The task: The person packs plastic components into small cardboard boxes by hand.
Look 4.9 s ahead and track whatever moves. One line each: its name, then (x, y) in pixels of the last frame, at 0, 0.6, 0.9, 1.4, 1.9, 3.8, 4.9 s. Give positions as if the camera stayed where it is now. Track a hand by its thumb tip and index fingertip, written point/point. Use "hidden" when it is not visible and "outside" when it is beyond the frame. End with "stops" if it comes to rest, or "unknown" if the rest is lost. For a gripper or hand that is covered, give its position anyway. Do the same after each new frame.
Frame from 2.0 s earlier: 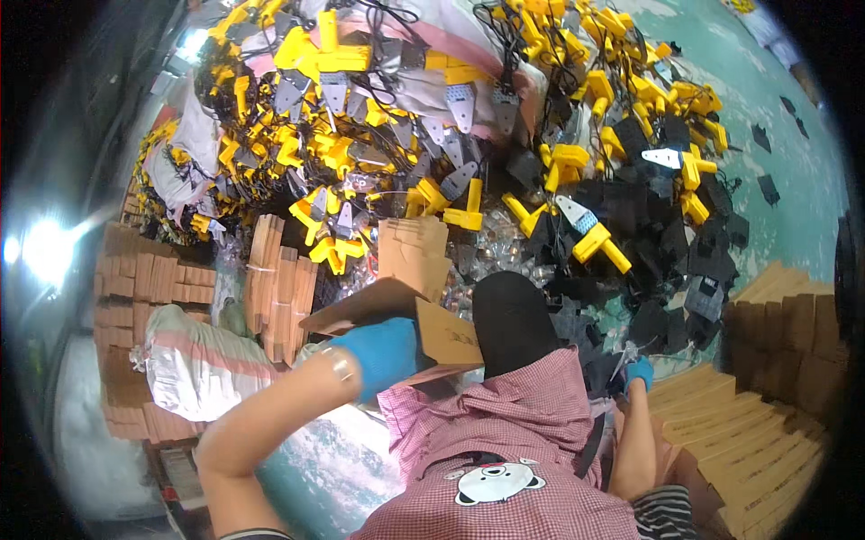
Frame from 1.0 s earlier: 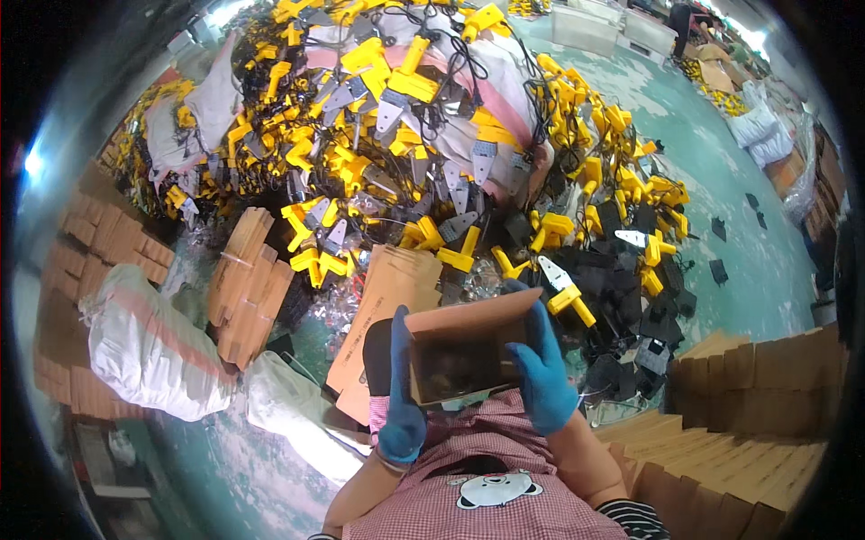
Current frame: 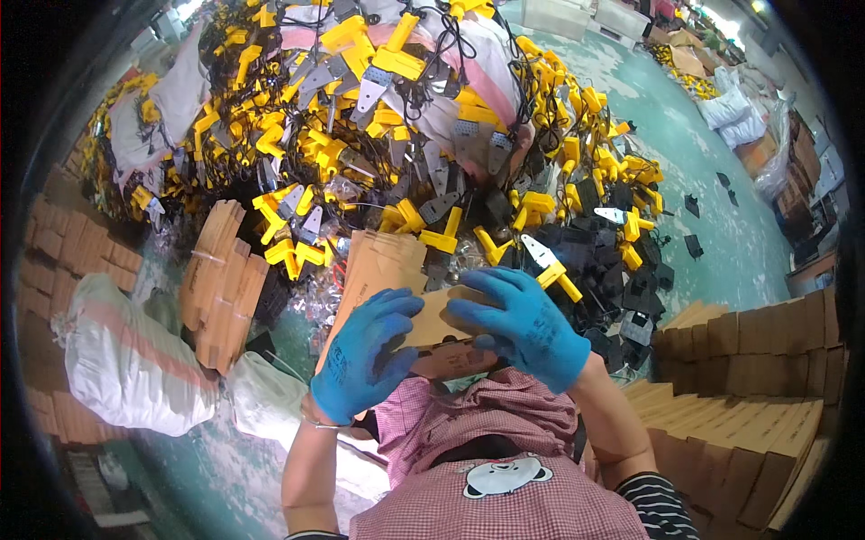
brown cardboard box: (446, 332) (454, 330) (447, 328) (425, 325) (459, 337) (507, 367) (463, 339)
left hand: (413, 354)/(414, 328) (430, 382)/(418, 347) (399, 345)/(390, 303) (377, 337)/(372, 333) (418, 381)/(418, 360) (495, 355)/(498, 325) (445, 347)/(415, 297)
right hand: (474, 344)/(453, 304) (503, 350)/(501, 309) (493, 327)/(498, 310) (477, 333)/(468, 319) (520, 354)/(510, 335) (499, 408)/(498, 400) (529, 366)/(520, 338)

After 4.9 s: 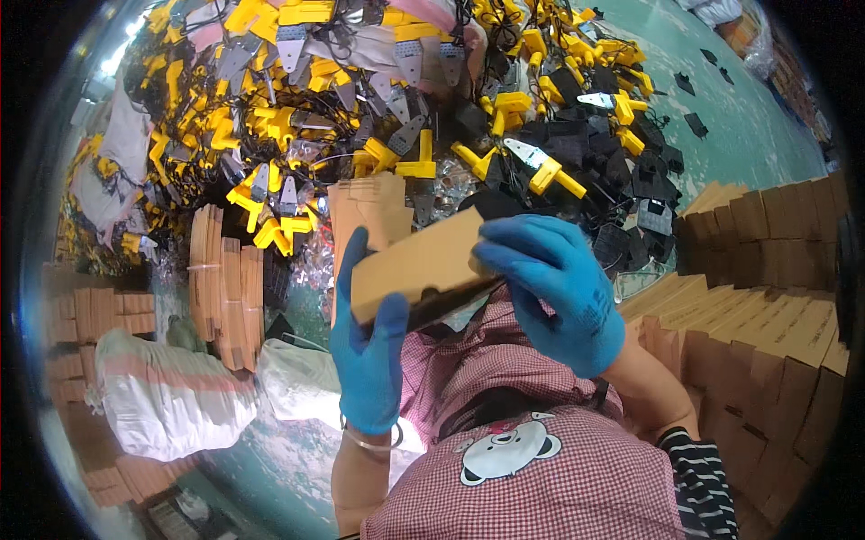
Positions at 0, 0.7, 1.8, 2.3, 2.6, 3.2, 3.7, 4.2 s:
brown cardboard box: (422, 273) (434, 236) (407, 270) (412, 249) (417, 247) (431, 253) (437, 253) (441, 276)
left hand: (400, 289)/(365, 241) (427, 248)/(382, 208) (409, 335)/(351, 281) (427, 312)/(409, 287) (426, 304)/(398, 267) (447, 310)/(419, 265) (452, 313)/(434, 274) (461, 296)/(433, 271)
right hand: (514, 287)/(486, 255) (476, 275)/(452, 255) (448, 310)/(441, 292) (450, 283)/(432, 220) (467, 290)/(458, 262) (494, 282)/(482, 245) (510, 268)/(488, 233) (453, 286)/(422, 222)

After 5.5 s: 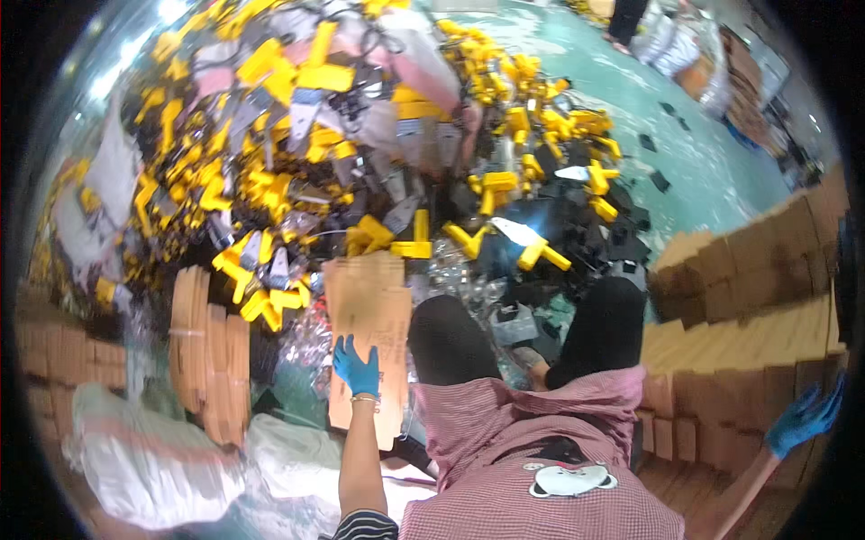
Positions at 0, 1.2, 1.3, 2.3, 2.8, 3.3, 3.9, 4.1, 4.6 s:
brown cardboard box: (370, 337) (363, 303) (377, 310) (473, 396) (467, 405) (316, 441) (388, 455) (372, 423) (367, 414)
black square tool stand: hidden hidden hidden hidden hidden hidden (525, 351) (539, 342) (495, 298)
left hand: (377, 345)/(353, 332) (357, 288)/(284, 240) (348, 281)/(322, 255) (510, 425)/(478, 383) (492, 438)/(470, 394) (219, 435)/(225, 433) (465, 459)/(428, 393) (446, 435)/(410, 378) (438, 424)/(405, 370)
right hand: (814, 365)/(830, 350) (450, 336)/(423, 290) (459, 360)/(437, 306) (526, 364)/(509, 340) (502, 385)/(491, 356) (477, 379)/(459, 366) (543, 339)/(534, 327) (556, 331)/(549, 322) (519, 335)/(527, 288)

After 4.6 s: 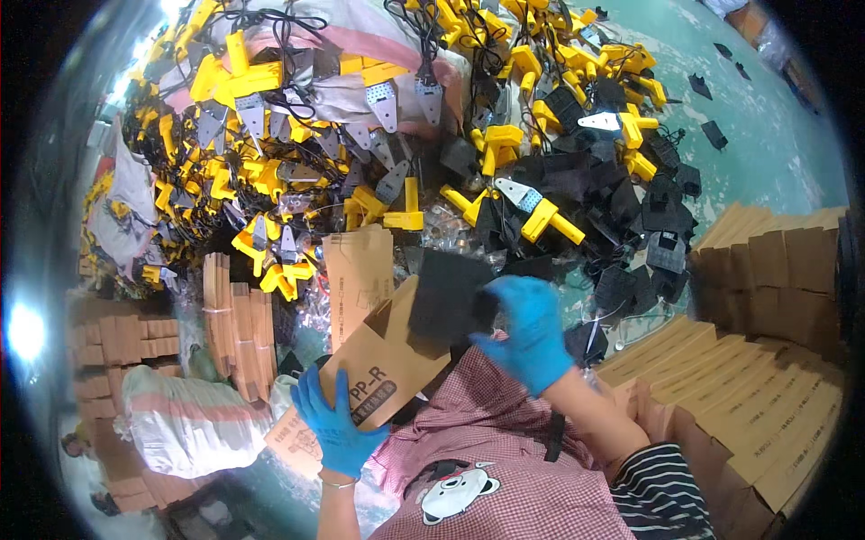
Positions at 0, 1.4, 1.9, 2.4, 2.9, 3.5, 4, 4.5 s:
brown cardboard box: (362, 381) (359, 392) (384, 421) (394, 390) (395, 399) (375, 391) (373, 387) (377, 412)
yellow pipe welding tool with cord: (538, 216) (541, 231) (466, 375) (491, 346) hidden hidden hidden hidden
left hand: (387, 418)/(343, 371) (379, 434)/(333, 379) (398, 454)/(368, 404) (418, 421)/(388, 357) (384, 425)/(373, 350) (406, 432)/(368, 384) (373, 423)/(370, 407) (377, 438)/(404, 420)
right hand: (479, 340)/(489, 289) (586, 256)/(589, 232) (517, 339)/(498, 306) (507, 324)/(503, 307) (638, 269)/(617, 262) (406, 432)/(373, 422) (422, 421)/(400, 401) (499, 280)/(492, 259)

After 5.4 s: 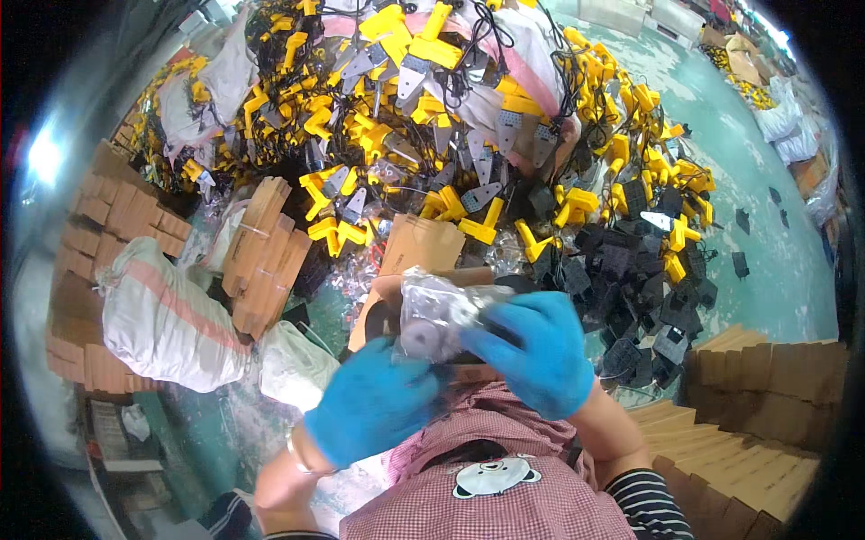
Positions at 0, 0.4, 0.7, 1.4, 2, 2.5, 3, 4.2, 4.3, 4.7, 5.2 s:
brown cardboard box: (419, 331) (449, 327) (452, 352) (437, 338) (456, 349) (466, 354) (475, 363) (478, 311) (505, 319) hidden hidden
clear plastic bag of metal parts: (437, 315) (449, 327) hidden hidden hidden hidden hidden hidden hidden hidden hidden
left hand: (433, 403)/(438, 382) (427, 334)/(405, 290) (396, 361)/(410, 340) (420, 357)/(407, 328) (440, 360)/(441, 317) (448, 337)/(452, 319) (453, 345)/(460, 330) (470, 349)/(465, 284) (488, 356)/(491, 290) unknown
right hand: (492, 356)/(468, 338) (482, 317)/(486, 267) (504, 362)/(487, 332) (474, 344)/(456, 315) (492, 379)/(480, 351) (469, 392)/(472, 372) (477, 395)/(479, 394) (541, 410)/(525, 400) (544, 412)/(530, 399) (610, 451)/(600, 432) (574, 432)/(563, 419)

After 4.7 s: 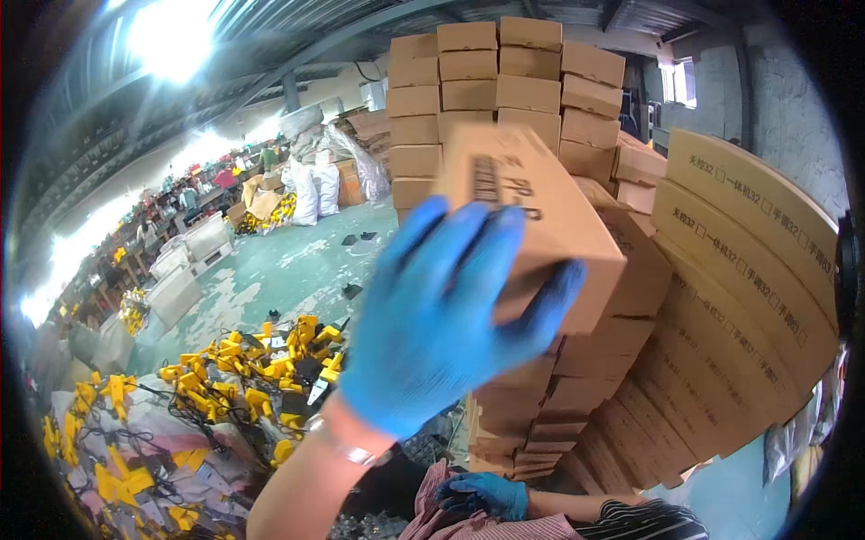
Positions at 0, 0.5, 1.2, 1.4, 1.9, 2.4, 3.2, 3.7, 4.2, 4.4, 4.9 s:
left hand: (529, 302)/(553, 249) (314, 513)/(289, 497) outside outside outside outside outside outside unknown
right hand: (449, 482)/(436, 489) (438, 508)/(431, 514) (395, 522)/(395, 527) (351, 526)/(340, 516) outside outside outside outside outside (397, 502)/(390, 494) (465, 480)/(464, 475)

